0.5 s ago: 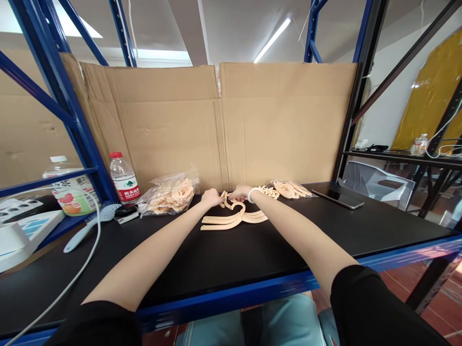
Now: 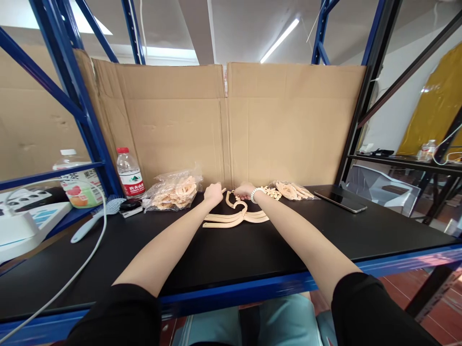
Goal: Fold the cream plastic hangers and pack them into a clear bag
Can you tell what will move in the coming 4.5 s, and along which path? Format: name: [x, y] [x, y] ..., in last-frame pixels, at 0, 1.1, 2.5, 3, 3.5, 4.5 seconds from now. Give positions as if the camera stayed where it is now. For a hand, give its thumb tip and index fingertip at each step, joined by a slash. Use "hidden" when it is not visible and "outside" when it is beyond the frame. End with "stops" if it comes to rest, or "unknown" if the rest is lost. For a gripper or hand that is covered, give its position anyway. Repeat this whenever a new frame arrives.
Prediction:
cream plastic hanger arm: [221, 192] [220, 211] [219, 226] [217, 224] [218, 226] [219, 230]
cream plastic hanger hook: [238, 198] [252, 191] [251, 202] [252, 201] [251, 203] [249, 207]
left hand: [225, 193]/[221, 189] [236, 214]/[228, 217] [243, 233]/[232, 232] [242, 230]/[233, 227] [242, 231]/[233, 227] [242, 230]/[235, 233]
right hand: [230, 188]/[233, 189] [252, 199]/[250, 203] [250, 215]/[248, 214] [247, 221]/[246, 216] [248, 226]/[246, 222] [242, 230]/[246, 224]

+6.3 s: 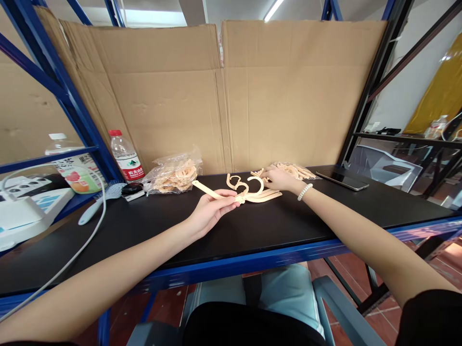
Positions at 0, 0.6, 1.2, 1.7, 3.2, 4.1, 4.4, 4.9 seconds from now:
cream plastic hanger hook: [257, 184] [258, 183] [257, 181] [251, 176] [222, 182] [231, 181] [231, 182] [223, 183]
cream plastic hanger arm: hidden [257, 174] [257, 174] [257, 169] [238, 188] [245, 179] stops
right hand: [264, 183]/[261, 184] [263, 182]/[261, 187] [261, 184]/[258, 188] [256, 164]/[255, 166] [237, 198]/[239, 194] stops

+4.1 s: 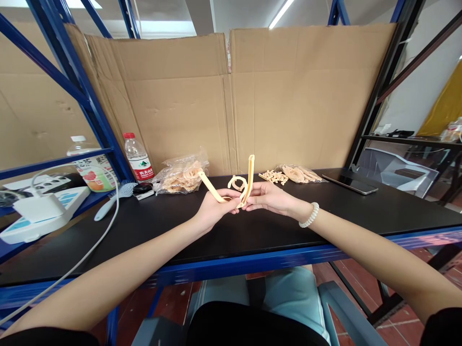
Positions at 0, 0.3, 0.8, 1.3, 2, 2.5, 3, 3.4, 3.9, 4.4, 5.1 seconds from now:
cream plastic hanger arm: [215, 193] [215, 194] [216, 193] [216, 196] [218, 197] [214, 194] [216, 192] [227, 194] [234, 211] stops
cream plastic hanger hook: [237, 182] [237, 182] [229, 184] [231, 195] [232, 197] [229, 185] [228, 182] [248, 180] [253, 189] stops
cream plastic hanger arm: [250, 180] [248, 178] [250, 177] [253, 178] [251, 184] [247, 178] [262, 189] [268, 195] [272, 208] [272, 206] [270, 204]
left hand: [246, 201]/[242, 197] [245, 201]/[240, 198] [245, 200]/[239, 199] [247, 203]/[243, 201] [247, 206]/[243, 203] [244, 198]/[239, 196] [242, 196]/[235, 196] [228, 186]/[224, 184] [223, 214]/[219, 211] [221, 211]/[215, 211] [230, 210]/[234, 199]
right hand: [244, 201]/[241, 196] [245, 201]/[242, 197] [245, 200]/[243, 196] [247, 201]/[246, 195] [245, 205]/[246, 200] [241, 202]/[246, 198] [258, 193]/[261, 190] [279, 198]/[274, 194] [281, 206]/[280, 204] [280, 204]/[281, 205] [266, 196]/[262, 190]

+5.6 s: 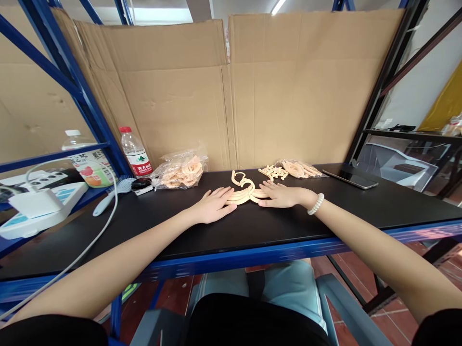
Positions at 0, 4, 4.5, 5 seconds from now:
cream plastic hanger arm: [234, 179] [230, 175] [223, 170] [216, 164]
left hand: [237, 204]/[234, 189] [229, 178]/[226, 173] [225, 171]/[222, 169] [221, 169]/[221, 168]
right hand: [256, 204]/[257, 186] [242, 126]/[244, 129] [242, 162]/[246, 165] [238, 174]/[243, 176]

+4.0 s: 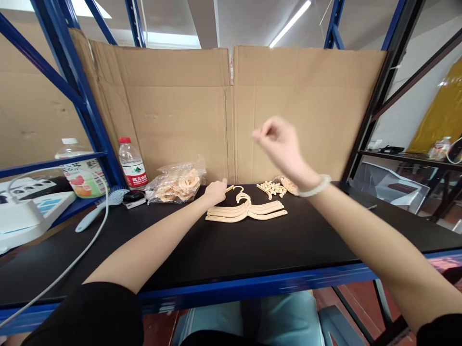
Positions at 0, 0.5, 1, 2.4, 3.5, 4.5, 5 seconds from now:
cream plastic hanger arm: [229, 189] [222, 184] [215, 179] [226, 210] stops
cream plastic hanger hook: [239, 188] [239, 188] [239, 188] [254, 188] [255, 197] stops
left hand: [228, 193]/[225, 187] [224, 186]/[220, 183] [220, 184]/[220, 183] [249, 223]/[242, 217] [249, 222]/[238, 219] stops
right hand: [244, 144]/[245, 146] [242, 177]/[245, 180] [236, 189]/[241, 191] [251, 205]/[251, 208] [250, 220]/[247, 218] [244, 223]/[246, 220] [248, 226]/[247, 221]

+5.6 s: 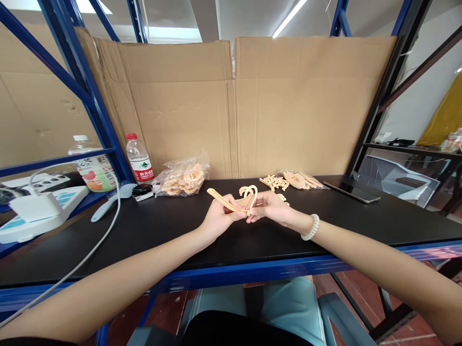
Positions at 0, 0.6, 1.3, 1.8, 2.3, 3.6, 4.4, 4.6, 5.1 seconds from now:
cream plastic hanger arm: [227, 204] [224, 197] [221, 203] stops
cream plastic hanger hook: [253, 193] [253, 187] [248, 193] [248, 193] [248, 194] [234, 193] stops
cream plastic hanger arm: hidden hidden hidden [267, 181] [266, 174] [252, 186] stops
left hand: [251, 214]/[237, 212] [247, 205]/[238, 204] [252, 210]/[249, 208] [251, 210]/[247, 207] [251, 208]/[246, 205] [248, 209]/[245, 207] stops
right hand: [245, 214]/[247, 211] [248, 196]/[247, 204] [258, 179]/[257, 189] [273, 189]/[269, 193] [270, 169]/[271, 168] [249, 205]/[246, 201] stops

